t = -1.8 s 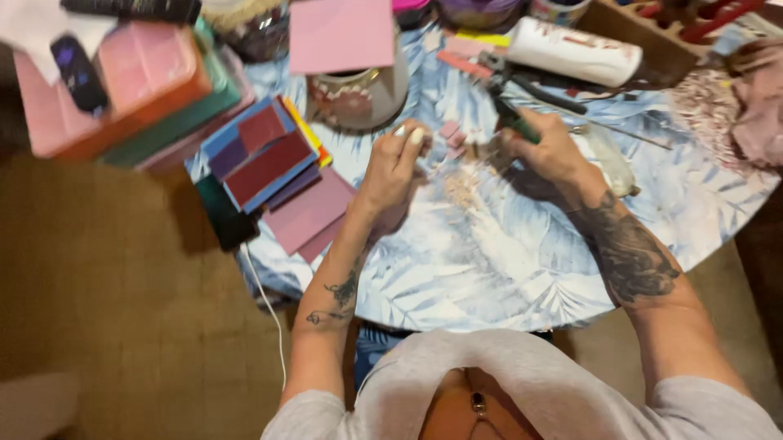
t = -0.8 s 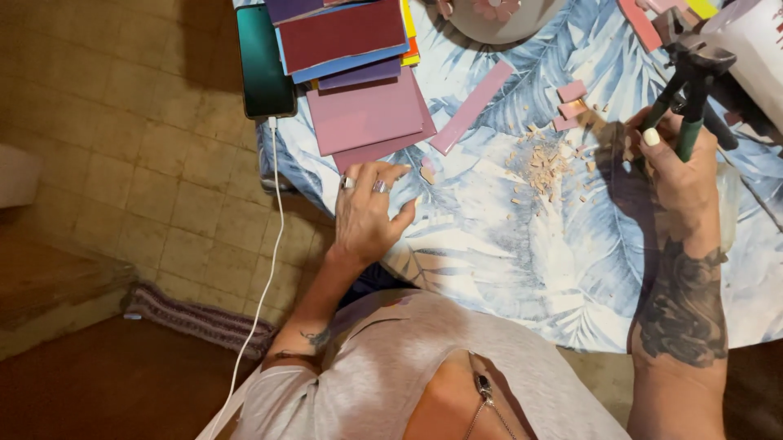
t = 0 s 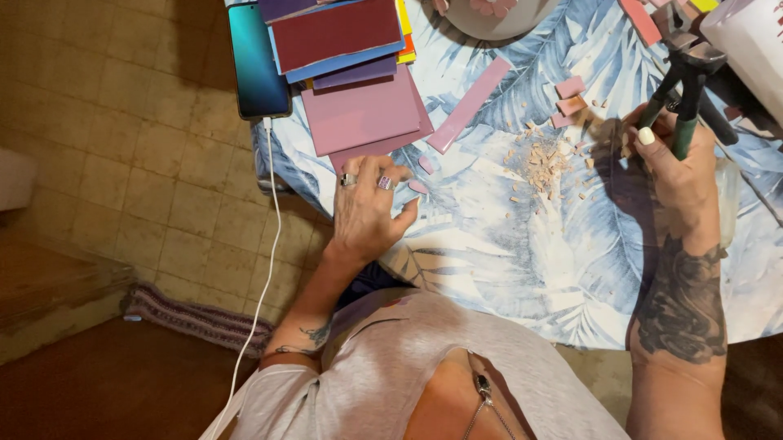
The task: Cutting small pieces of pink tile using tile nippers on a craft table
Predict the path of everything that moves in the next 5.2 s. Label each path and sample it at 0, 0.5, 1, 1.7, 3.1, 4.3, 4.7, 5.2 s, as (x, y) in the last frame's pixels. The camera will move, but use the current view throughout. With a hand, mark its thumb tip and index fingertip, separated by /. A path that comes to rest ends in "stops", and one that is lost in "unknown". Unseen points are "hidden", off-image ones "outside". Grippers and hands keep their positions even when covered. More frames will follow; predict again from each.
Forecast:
green-handled tile nippers: (681, 92) (683, 91) (682, 91) (684, 92) (741, 181) outside (751, 90) (714, 98)
petal-shaped pink tile piece: (417, 187) (416, 172) (416, 170) (419, 170) hidden hidden hidden hidden
left hand: (407, 194)/(403, 175) (407, 181)/(402, 164) (407, 178)/(402, 167) (412, 177)/(401, 160) (572, 124)/(594, 119) (592, 110)/(589, 101) (592, 112)/(591, 107) (572, 107)/(580, 94)
right hand: (639, 132)/(627, 125) (639, 132)/(628, 122) (638, 133)/(628, 122) (641, 132)/(629, 125) (692, 205)/(670, 197) (738, 152)/(689, 121) (700, 124)/(670, 101) (661, 126)/(645, 126)

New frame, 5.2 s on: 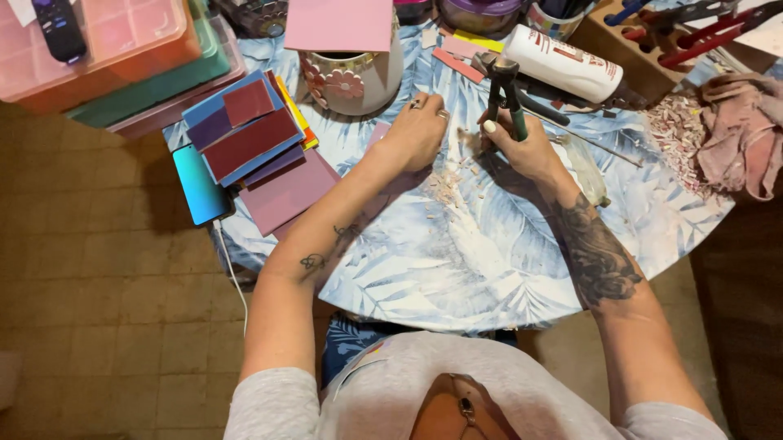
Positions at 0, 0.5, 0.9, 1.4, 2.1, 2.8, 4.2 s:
green-handled tile nippers: (504, 95) (507, 105) (492, 117) (472, 135) (468, 144) stops
small rectangular pink tile piece: hidden hidden (445, 133) (421, 121) (428, 131) stops
left hand: (438, 135)/(439, 125) (457, 140)/(457, 134) (451, 138)/(454, 138) (417, 125)/(417, 110) (429, 130)/(432, 118) stops
right hand: (484, 123)/(478, 127) (488, 133)/(480, 129) (491, 140)/(488, 117) (495, 156)/(489, 128) (497, 163)/(492, 136) (490, 153)/(495, 134) (488, 154)/(492, 139)

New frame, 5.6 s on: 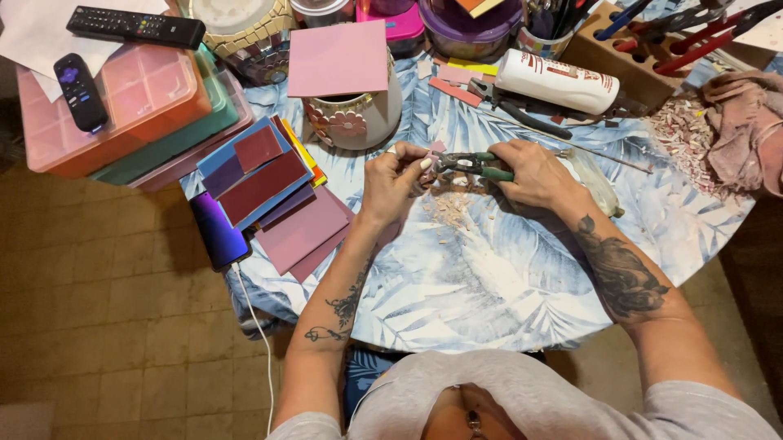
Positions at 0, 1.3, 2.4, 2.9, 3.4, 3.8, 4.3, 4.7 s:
right hand: (499, 182)/(491, 155) (495, 182)/(491, 156) (496, 183)/(490, 154) (490, 179)/(495, 164) (490, 179)/(490, 159) (495, 185)/(498, 170) (489, 181)/(486, 158) (491, 182)/(493, 165)

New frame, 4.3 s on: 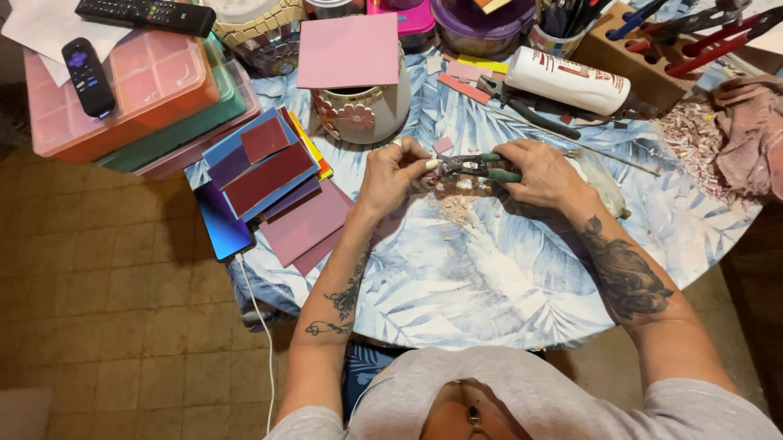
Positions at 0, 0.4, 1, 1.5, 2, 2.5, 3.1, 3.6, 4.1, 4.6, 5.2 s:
left hand: (438, 166)/(435, 161) (433, 170)/(435, 159) (433, 150)/(429, 141) (435, 153)/(432, 143) (429, 152)/(427, 141) (435, 155)/(433, 145) (437, 158)/(438, 147) (430, 155)/(434, 145) (432, 154)/(437, 146) (436, 159)/(441, 152) (420, 146)/(432, 142)

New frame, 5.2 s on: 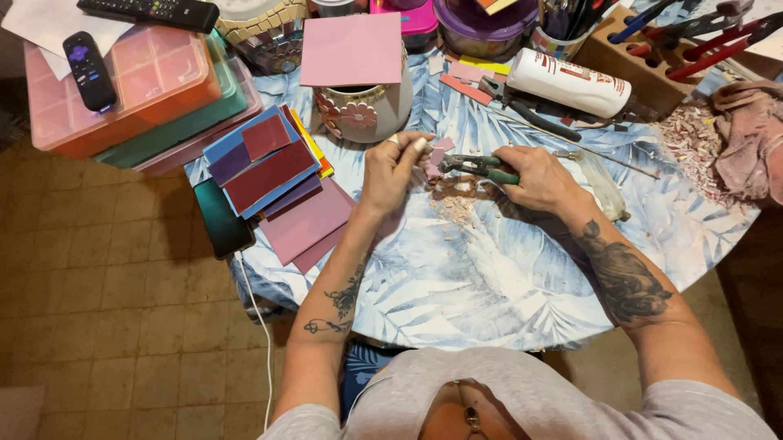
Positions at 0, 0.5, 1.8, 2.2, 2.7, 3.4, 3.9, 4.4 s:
green-handled tile nippers: (478, 166) (479, 168) (479, 168) (478, 170) (480, 169) (479, 169) (468, 152) (467, 154)
left hand: (423, 146)/(435, 142) (437, 156)/(432, 170) (439, 159)/(433, 173) (440, 161)/(437, 173) (439, 163)/(436, 173) (438, 165)/(434, 172) (423, 148)/(422, 159) (425, 147)/(422, 159)
right hand: (500, 182)/(496, 164) (500, 185)/(499, 166) (498, 180)/(495, 157) (503, 184)/(507, 169) (498, 180)/(497, 160) (493, 179)/(503, 169) (490, 163)/(493, 147) (486, 164)/(492, 150)

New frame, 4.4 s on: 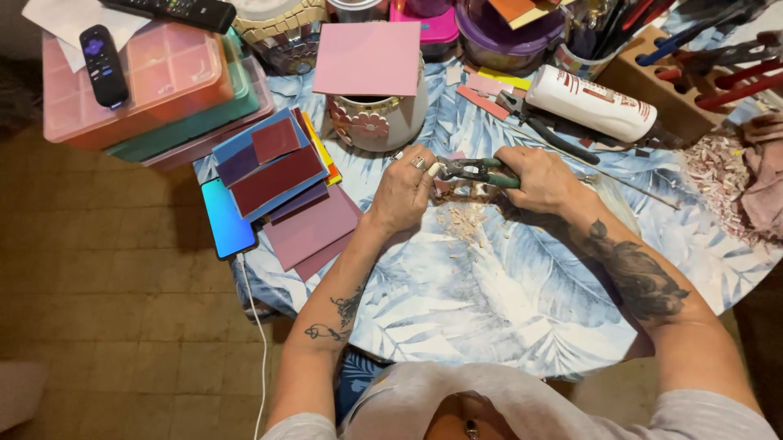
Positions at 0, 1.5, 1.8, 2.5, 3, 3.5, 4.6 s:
right hand: (497, 183)/(505, 169) (500, 191)/(490, 165) (496, 190)/(486, 163) (494, 191)/(487, 167) (497, 191)/(490, 170) stops

